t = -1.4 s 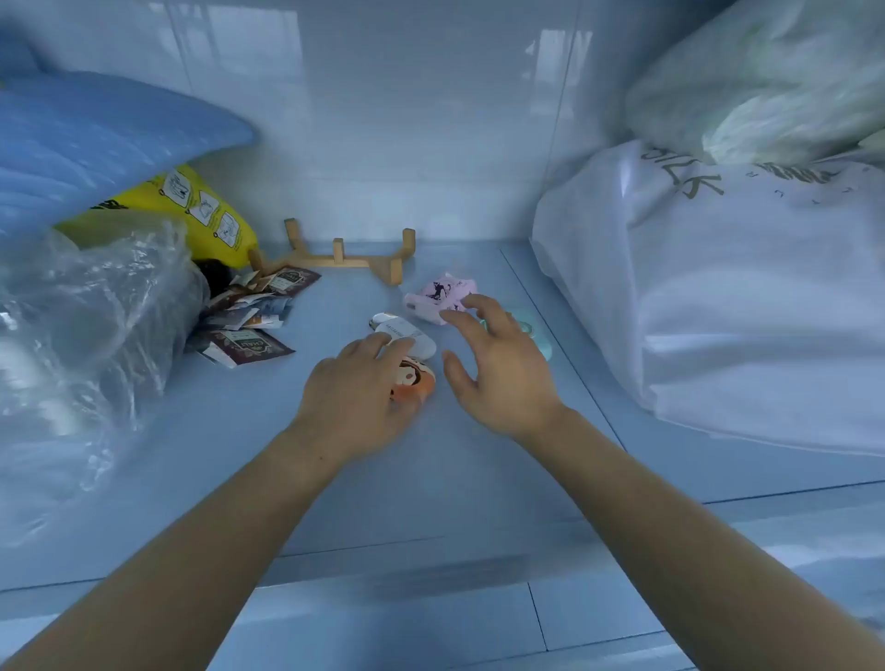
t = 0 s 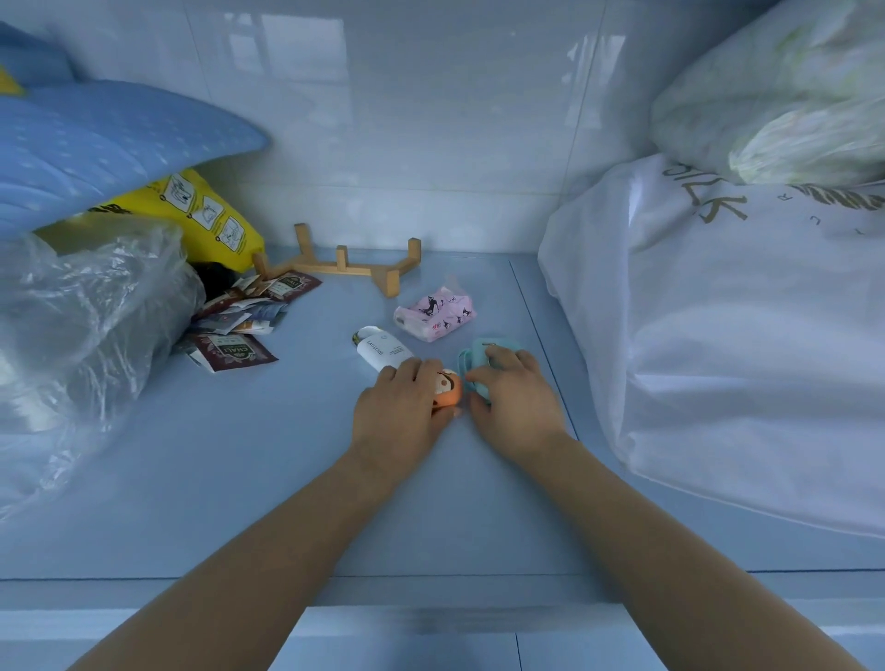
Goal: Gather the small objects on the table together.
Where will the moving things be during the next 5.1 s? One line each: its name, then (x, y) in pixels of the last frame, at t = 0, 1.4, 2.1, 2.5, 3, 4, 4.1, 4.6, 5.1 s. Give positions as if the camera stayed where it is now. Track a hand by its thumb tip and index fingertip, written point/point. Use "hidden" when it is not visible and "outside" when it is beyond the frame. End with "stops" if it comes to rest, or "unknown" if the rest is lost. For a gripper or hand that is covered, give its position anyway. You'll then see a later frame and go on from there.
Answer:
orange cartoon case with furry tail: (441, 387) (429, 370) (393, 378) (399, 379) (380, 364) (353, 386) (355, 389) (343, 398) (341, 404)
mint green case with ring: (487, 358) (448, 404) (414, 405) stops
pink cartoon tissue pack: (436, 314) (436, 314) (436, 314) (436, 314) (438, 312) (431, 332) stops
white computer mouse: (383, 349) (383, 349) (383, 349) (383, 349) (383, 349) (383, 349) (383, 349) (383, 349) (371, 334)
left hand: (456, 403)/(435, 367) (435, 383)/(425, 341) (410, 405)/(392, 338) (407, 396)/(394, 341) (386, 377)/(369, 332) (358, 401)/(344, 354) (358, 405)/(344, 355) (359, 419)/(341, 366) (377, 358)/(387, 342)
right hand: (474, 389)/(469, 377) (417, 431)/(443, 373) (396, 422)/(404, 368) (395, 433)/(418, 347) (422, 337)/(413, 316) (443, 353)/(426, 339) (431, 350)/(415, 340) (407, 347)/(400, 341) (415, 345)/(415, 349)

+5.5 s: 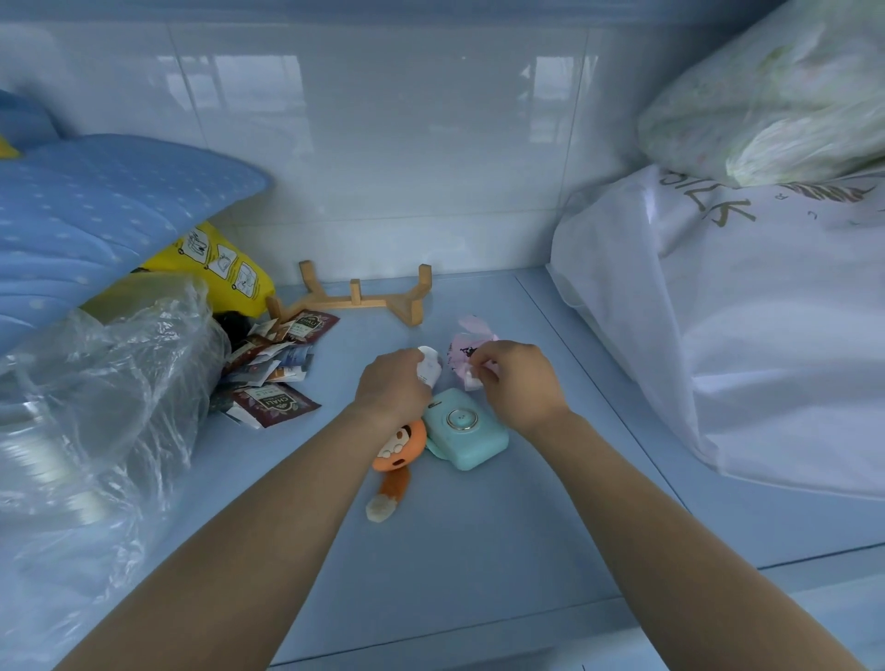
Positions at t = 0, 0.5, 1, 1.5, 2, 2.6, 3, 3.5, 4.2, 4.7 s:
orange cartoon case with furry tail: (400, 444) (400, 444) (412, 450) (416, 447) (414, 440) (419, 443) (435, 472) (460, 518) (465, 532) (469, 563)
mint green case with ring: (466, 429) (466, 429) (454, 442) (453, 436) (455, 428) (454, 431) (465, 446) (470, 487) (469, 492) (466, 508)
pink cartoon tissue pack: (470, 356) (451, 387) (458, 394) (460, 384) (458, 376) (464, 383) (496, 403) (527, 442) (525, 448) (518, 476)
white computer mouse: (426, 367) (396, 382) (389, 417) (396, 403) (403, 399) (408, 406) (421, 430) (434, 478) (443, 482) (444, 521)
left hand: (425, 372)/(429, 367) (398, 392)/(403, 383) (436, 473)/(397, 402) (423, 467)/(426, 402) (414, 466)/(423, 402) (417, 472)/(417, 402) (444, 485)/(432, 428) (482, 547)/(466, 473) (497, 581)/(473, 506) (498, 596)/(473, 515)
right hand: (486, 369)/(473, 369) (469, 401)/(457, 403) (462, 478)/(445, 412) (467, 463)/(445, 410) (474, 456)/(447, 401) (480, 464)/(454, 414) (517, 478)/(484, 433) (543, 517)/(505, 475) (546, 525)/(512, 483) (544, 543)/(499, 513)

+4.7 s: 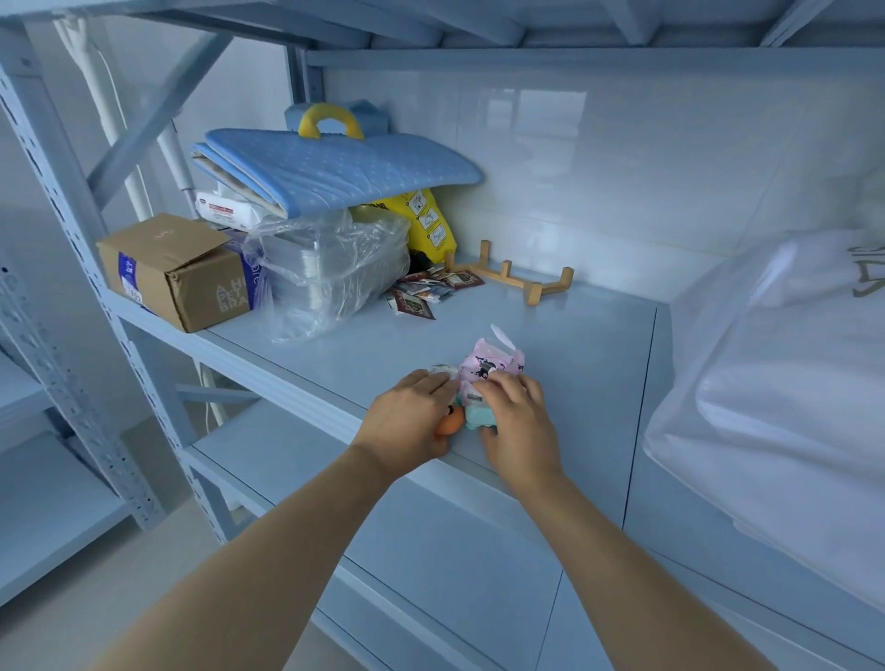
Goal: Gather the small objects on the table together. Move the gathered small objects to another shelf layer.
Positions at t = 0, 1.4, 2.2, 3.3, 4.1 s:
orange cartoon case with furry tail: (449, 419) outside outside outside outside
mint green case with ring: (478, 414) outside outside outside outside
pink cartoon tissue pack: (489, 368) outside outside outside outside
white computer mouse: (442, 378) outside outside hidden hidden
left hand: (444, 425)/(458, 382) outside outside outside outside
right hand: (495, 430)/(473, 390) outside outside outside outside

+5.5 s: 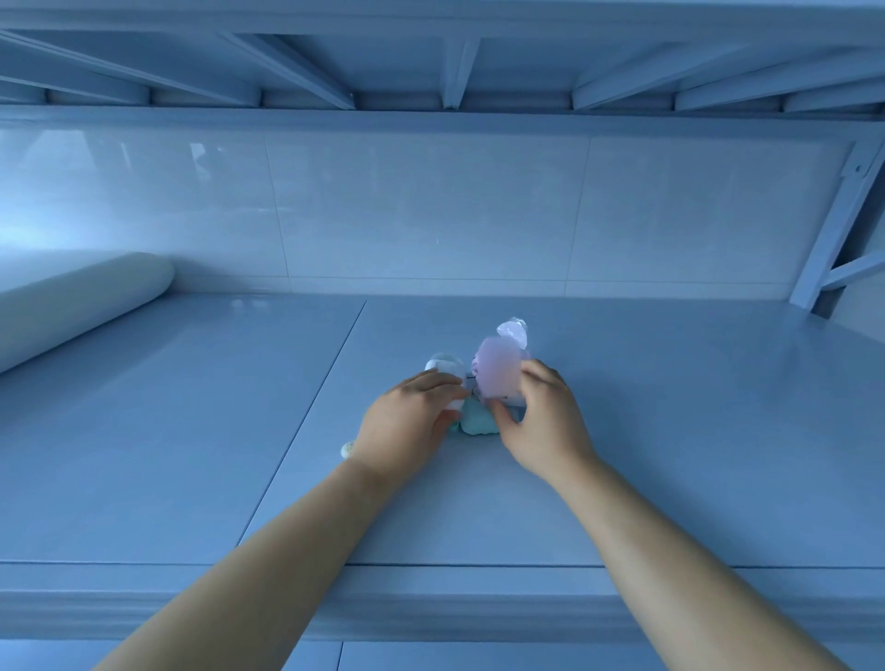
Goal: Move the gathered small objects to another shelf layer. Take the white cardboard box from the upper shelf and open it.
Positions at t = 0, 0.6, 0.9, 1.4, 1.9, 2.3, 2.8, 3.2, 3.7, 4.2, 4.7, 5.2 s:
pink cartoon tissue pack: (499, 367) (522, 376) (532, 385) stops
white computer mouse: (444, 372) (434, 381) (485, 366) (564, 385) (576, 394) stops
left hand: (447, 410)/(467, 396) (434, 397)/(455, 380) (493, 398)/(522, 384) (570, 414)/(600, 409) (626, 433)/(621, 394) (717, 487)/(681, 446) outside unknown
right hand: (493, 401)/(496, 403) (537, 403)/(528, 386) (532, 401)/(531, 395) (607, 417)/(605, 391) (642, 430)/(635, 395) (725, 473)/(708, 447) outside unknown

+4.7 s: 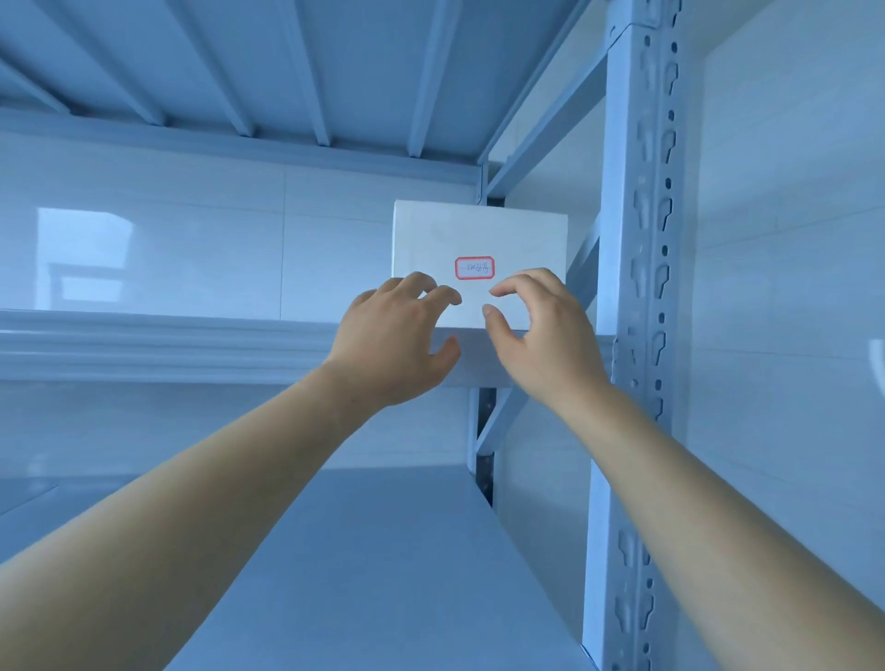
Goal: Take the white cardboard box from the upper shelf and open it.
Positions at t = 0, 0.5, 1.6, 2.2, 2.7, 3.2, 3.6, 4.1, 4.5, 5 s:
white cardboard box with red label: (478, 263) (478, 263) (476, 263) (490, 225) (459, 297) (317, 451) outside outside (269, 601) (289, 567)
left hand: (453, 334)/(454, 297) (462, 248)/(463, 203) (472, 223)/(462, 179) (466, 240)/(462, 196) (388, 332)/(367, 267) unknown
right hand: (489, 305)/(492, 293) (481, 232)/(486, 211) (484, 218)/(496, 185) (505, 233)/(509, 212) (430, 358)/(446, 297) unknown

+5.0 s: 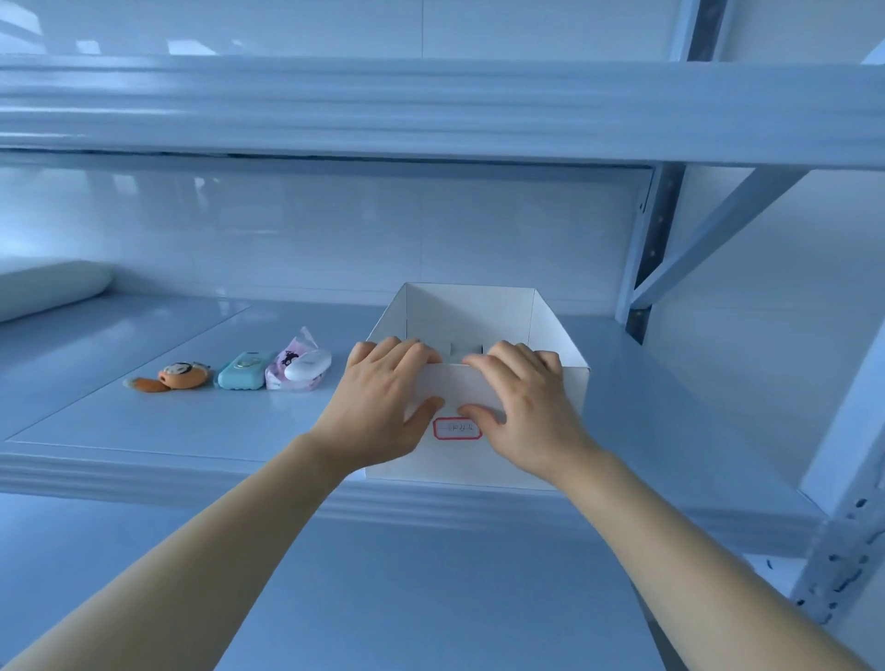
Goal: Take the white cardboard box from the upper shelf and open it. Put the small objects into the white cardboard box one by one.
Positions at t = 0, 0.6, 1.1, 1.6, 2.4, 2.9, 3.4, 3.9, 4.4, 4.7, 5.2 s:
mint green case with ring: (243, 371) (243, 371) (243, 371) (243, 371) (243, 371) (249, 361) (251, 364) (250, 357) (254, 370) (243, 326) (315, 283)
white computer mouse: (308, 365) (308, 365) (308, 365) (308, 365) (306, 367) (312, 367) (310, 370) (311, 370) (310, 370) (295, 340) (352, 275)
white cardboard box with red label: (470, 380) (465, 376) (510, 391) stops
left hand: (438, 395)/(429, 366) (446, 397)/(434, 345) (321, 360)/(325, 315) (246, 359)/(258, 330) (268, 388)/(279, 361) (253, 385)/(265, 355) (259, 377)/(267, 358) (246, 370)/(254, 351) (240, 380)/(256, 360) (232, 345)/(238, 319) (305, 294)/(311, 266)
right hand: (463, 404)/(466, 363) (462, 399)/(477, 346) (327, 358)/(331, 324) (275, 363)/(282, 338) (287, 381)/(294, 356) (307, 375)/(297, 353) (306, 381)/(297, 361) (304, 382)/(298, 364) (303, 379)/(297, 361) (284, 348)/(280, 327) (339, 283)/(330, 259)

